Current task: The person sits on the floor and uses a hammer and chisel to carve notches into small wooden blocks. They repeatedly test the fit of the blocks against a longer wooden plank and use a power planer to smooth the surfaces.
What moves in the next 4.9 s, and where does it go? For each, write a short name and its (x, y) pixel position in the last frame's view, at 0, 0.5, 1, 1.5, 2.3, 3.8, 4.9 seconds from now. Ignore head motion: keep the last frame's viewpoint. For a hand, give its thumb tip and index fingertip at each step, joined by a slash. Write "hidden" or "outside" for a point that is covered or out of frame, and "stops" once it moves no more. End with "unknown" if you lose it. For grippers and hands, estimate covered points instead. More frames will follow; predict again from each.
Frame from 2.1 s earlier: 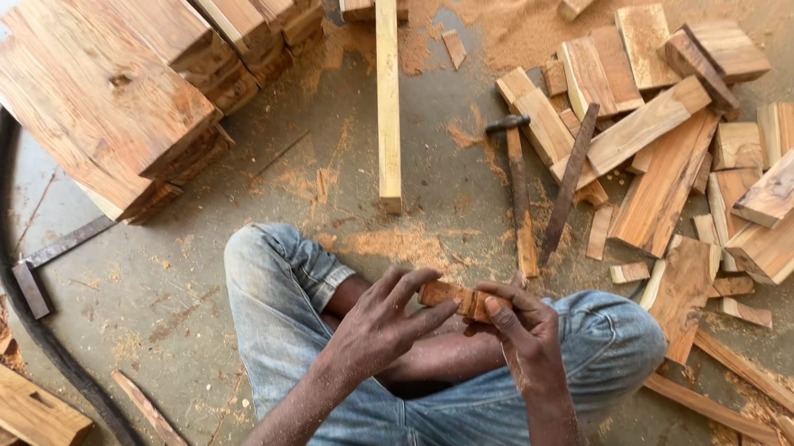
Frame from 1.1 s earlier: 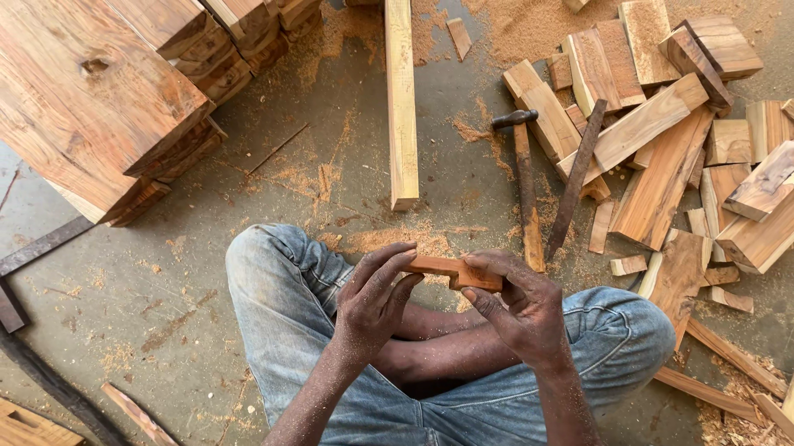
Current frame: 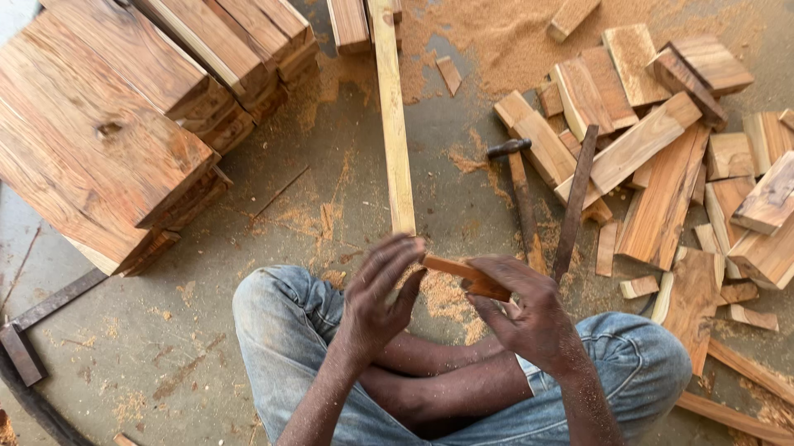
small notched wooden block (marking gauge): (466, 274) (541, 252) (431, 101) (433, 114) (442, 132) (440, 149) (511, 70)
wide wooden plank with pale yellow edge: (393, 124) (411, 140) (427, 205) (439, 206) (455, 245) (464, 248) (462, 247)
left hand: (424, 274)/(422, 249) (439, 230)/(395, 176) (455, 310)/(412, 256) (480, 315)/(430, 264) (426, 90)/(452, 106) (435, 108)/(452, 131) (437, 103)/(453, 124)
right hand: (474, 300)/(474, 264) (553, 262)/(536, 242) (428, 111)/(435, 92) (439, 117)/(445, 99) (415, 147)/(442, 118) (403, 151)/(436, 129) (511, 58)/(504, 72)

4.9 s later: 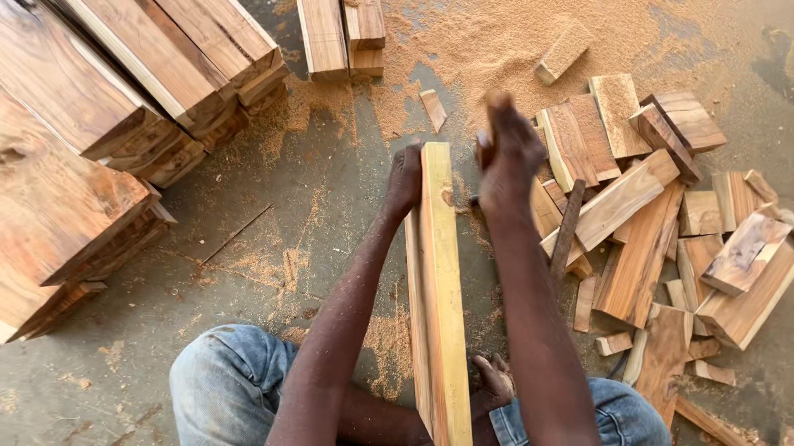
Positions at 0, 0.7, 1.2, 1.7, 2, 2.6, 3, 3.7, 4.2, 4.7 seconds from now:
small notched wooden block (marking gauge): (499, 118) (517, 323) (545, 352) (591, 402) (439, 410) (449, 384) (436, 403) (429, 371) (431, 337) (471, 356)
wide wooden plank with pale yellow edge: (439, 291) (469, 311) (544, 288) (488, 257) (414, 236) (417, 238) (420, 243) (419, 242) (414, 231) (421, 241)
left hand: (414, 137)/(430, 157) (485, 320)/(462, 246) (485, 391)/(505, 409) (408, 255)/(441, 229) (389, 236)/(371, 200) (433, 225)/(391, 165) (436, 226)/(395, 163) (432, 216)/(385, 160) (435, 217)/(387, 158) (439, 220)/(390, 160)
right hand: (501, 108)/(490, 116) (515, 303)/(502, 293) (686, 198)/(605, 173) (531, 371)/(577, 329) (423, 382)/(451, 350) (423, 412)/(450, 369) (399, 419)/(436, 383) (394, 393)/(432, 353) (393, 372)/(436, 330) (480, 330)/(474, 319)

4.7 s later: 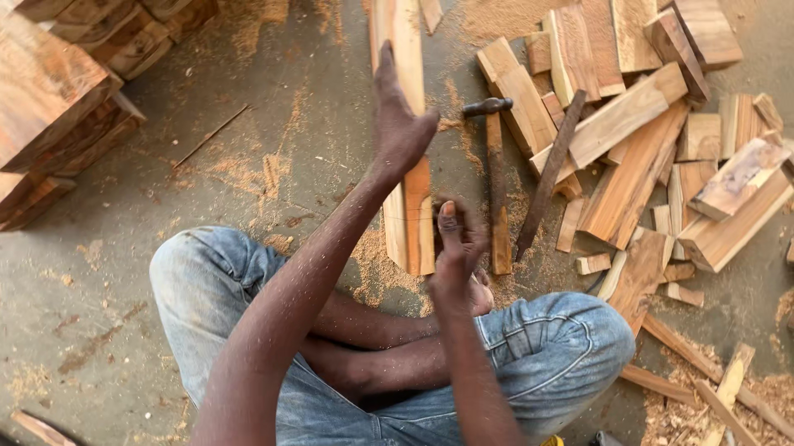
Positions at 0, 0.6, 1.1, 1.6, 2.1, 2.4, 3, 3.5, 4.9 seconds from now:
small notched wooden block (marking gauge): (447, 229) (439, 257) (493, 212) (468, 185) (428, 83) (431, 70) (412, 73) (412, 87) (416, 91)
wide wooden plank with pale yellow edge: (407, 130) (404, 126) (415, 159) (415, 174) (420, 181) (416, 179) (415, 183) (418, 197) (422, 193)
left hand: (426, 109)/(378, 38) (426, 119)/(378, 49) (435, 164)/(390, 97) (449, 182)/(399, 117) (442, 189)/(395, 126) (441, 188)/(391, 126) (441, 193)/(391, 130) (389, 18)/(404, 35) (395, 16)/(421, 50)
right hand: (457, 202)/(453, 196) (425, 247)/(435, 222) (543, 203)/(530, 186) (510, 184)/(508, 164) (458, 65)/(448, 84) (464, 49)/(453, 76) (396, 92)/(414, 55) (381, 107)/(414, 69) (382, 107)/(418, 73)

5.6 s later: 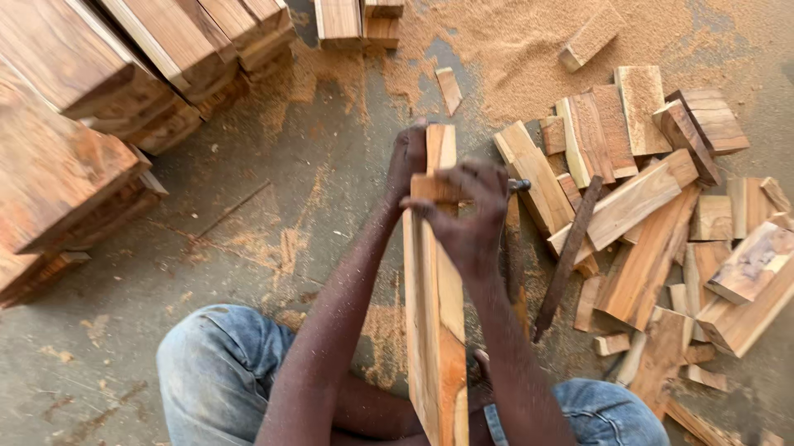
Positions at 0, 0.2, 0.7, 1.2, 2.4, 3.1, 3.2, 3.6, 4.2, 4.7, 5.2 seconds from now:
small notched wooden block (marking gauge): (440, 188) (447, 203) (444, 161) (432, 168) (434, 159) (428, 171) (428, 196) (435, 139) (427, 113) (592, 259) (571, 265)
wide wooden plank with pale yellow edge: (438, 287) (439, 286) (439, 281) (437, 275) (442, 273) (439, 275) (437, 282) (444, 289) (442, 304) (448, 283) (454, 306)
left hand: (425, 118)/(440, 138) (415, 115)/(437, 145) (423, 135)/(427, 131) (422, 128)/(429, 132) (449, 150)/(427, 130) (422, 127)/(425, 144) (415, 119)/(426, 137) (428, 127)/(429, 128) (412, 129)/(439, 138) (452, 166)/(424, 111) (420, 157)/(400, 147)
right hand: (400, 199)/(436, 170) (411, 224)/(449, 190) (454, 160)/(450, 149) (396, 197)/(431, 160) (406, 179)/(424, 143) (409, 180)/(425, 164) (402, 209)/(425, 186) (401, 152)/(432, 128) (393, 116)/(423, 94) (602, 251)/(585, 247) (606, 252)/(574, 240)

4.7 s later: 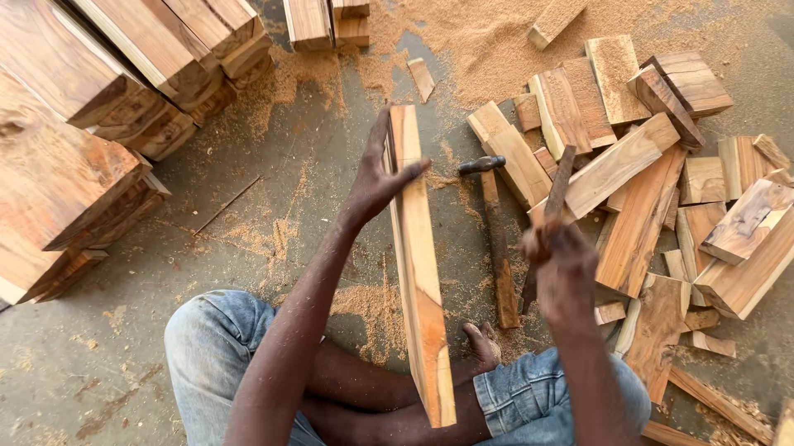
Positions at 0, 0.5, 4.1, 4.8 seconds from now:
small notched wooden block (marking gauge): (546, 229) (529, 237) (427, 90) (433, 52)
wide wooden plank with pale yellow edge: (419, 260) (425, 280) (421, 209) (425, 201)
left hand: (414, 154)/(390, 109) (389, 149)/(374, 144) (459, 274)/(414, 211) (464, 270)/(418, 210)
right hand: (551, 220)/(541, 221) (556, 221)/(532, 216) (401, 102)/(457, 58) (410, 75)/(470, 23)

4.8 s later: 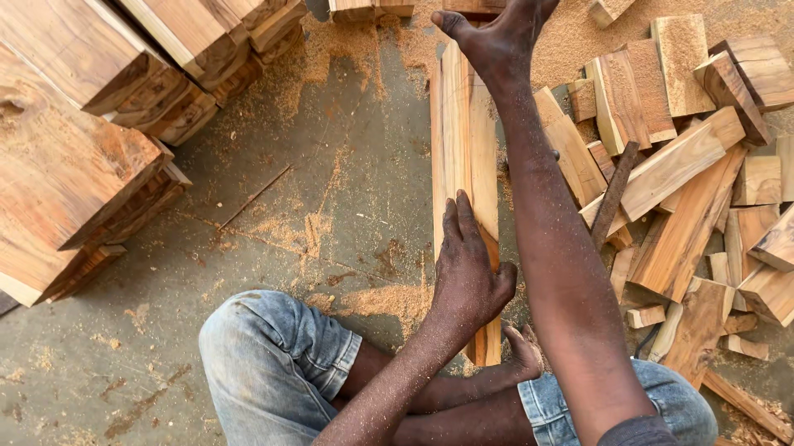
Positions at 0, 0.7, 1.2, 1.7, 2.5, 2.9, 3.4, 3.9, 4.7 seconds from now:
small notched wooden block (marking gauge): (474, 6) (471, 0) (507, 72) (665, 290) (634, 290) (583, 280) (549, 277) (532, 324) (480, 358)
wide wooden plank with pale yellow edge: (466, 192) (460, 189) (480, 209) (534, 67) outside outside stops
narrow wooden plank with dark knot: (77, 47) (77, 47) (77, 47) (77, 47) (77, 47) (77, 47) outside outside (433, 279)
left hand: (500, 265)/(452, 197) (509, 261)/(453, 196) (500, 249)/(453, 190) (531, 100)/(489, 27) (572, 22)/outside (276, 135)/(194, 104) (264, 211)/(83, 199) (405, 379)/(379, 333) (428, 321)/(389, 284)
right hand: (444, 34)/outside (436, 32)/outside (473, 78)/(507, 62) (700, 303)/(672, 288) (685, 303)/(639, 265) (630, 278)/(595, 260) (572, 270)/(544, 247) (502, 335)/(495, 322) (481, 349)/(489, 355)

